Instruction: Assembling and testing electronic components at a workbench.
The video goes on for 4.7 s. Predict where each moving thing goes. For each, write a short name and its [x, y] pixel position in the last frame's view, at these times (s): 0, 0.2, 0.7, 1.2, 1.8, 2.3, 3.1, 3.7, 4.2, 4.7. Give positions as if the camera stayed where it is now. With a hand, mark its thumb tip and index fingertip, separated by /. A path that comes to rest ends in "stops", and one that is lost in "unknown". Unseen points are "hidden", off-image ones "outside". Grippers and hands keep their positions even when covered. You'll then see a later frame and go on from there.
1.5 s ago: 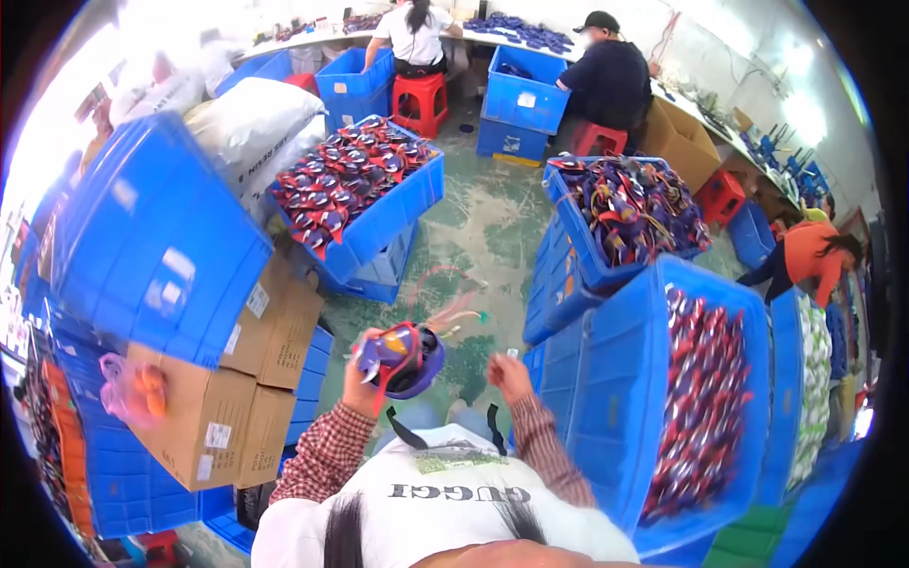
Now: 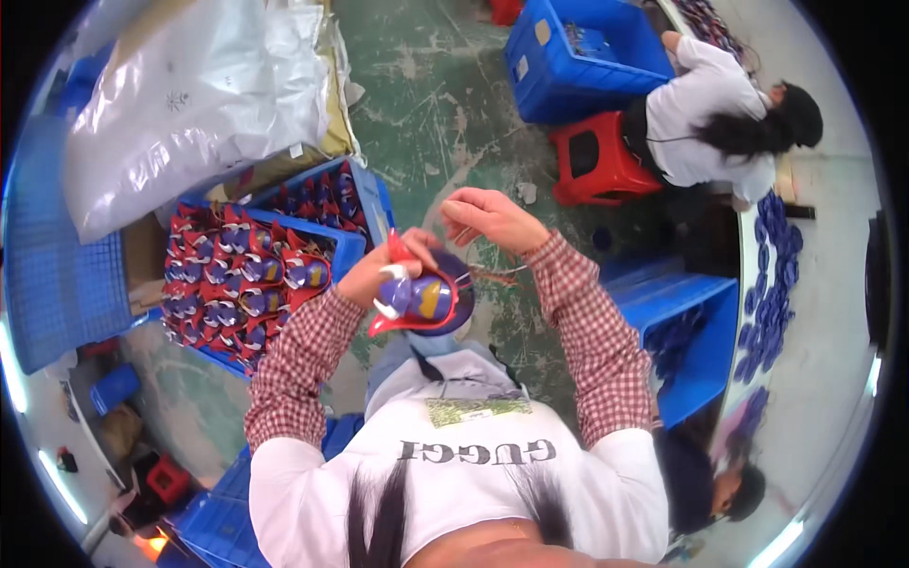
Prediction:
purple and red horned toy shell: [416, 295] [439, 201] [464, 23] outside outside outside outside outside outside outside
round purple toy base: [452, 288] [472, 197] [494, 15] outside outside outside outside outside stops
left hand: [417, 272]/[427, 272] [446, 179]/[455, 182] [469, 15]/[476, 18] outside outside outside outside outside outside outside
right hand: [459, 215]/[453, 218] [469, 148]/[463, 159] outside outside outside outside outside outside outside outside

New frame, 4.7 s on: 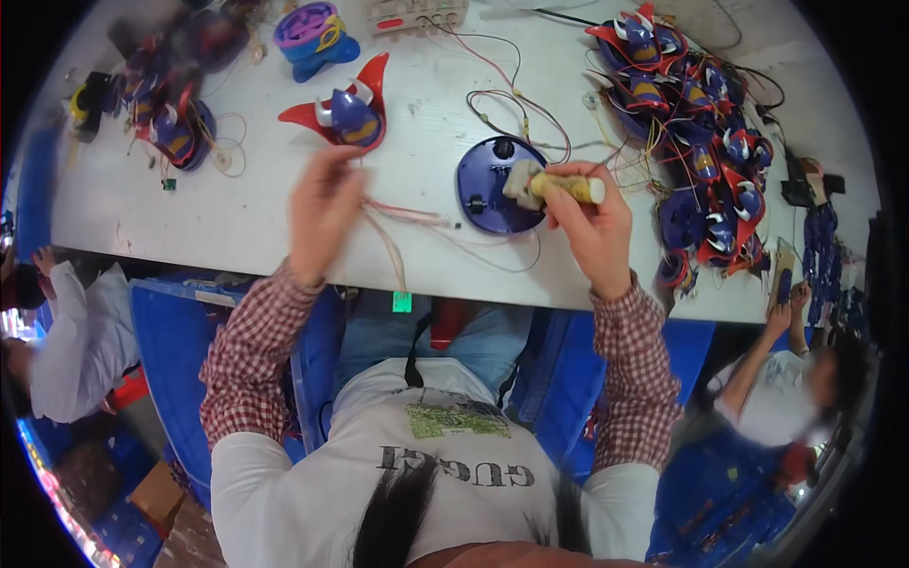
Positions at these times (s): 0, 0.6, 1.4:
yellowish wired test probe: [551, 186] [515, 185] [517, 180]
left hand: [365, 177]/[355, 146] [469, 156]/[466, 142] [476, 156]/[473, 141]
right hand: [551, 198]/[552, 174] [514, 196]/[518, 173] [505, 190]/[519, 166]

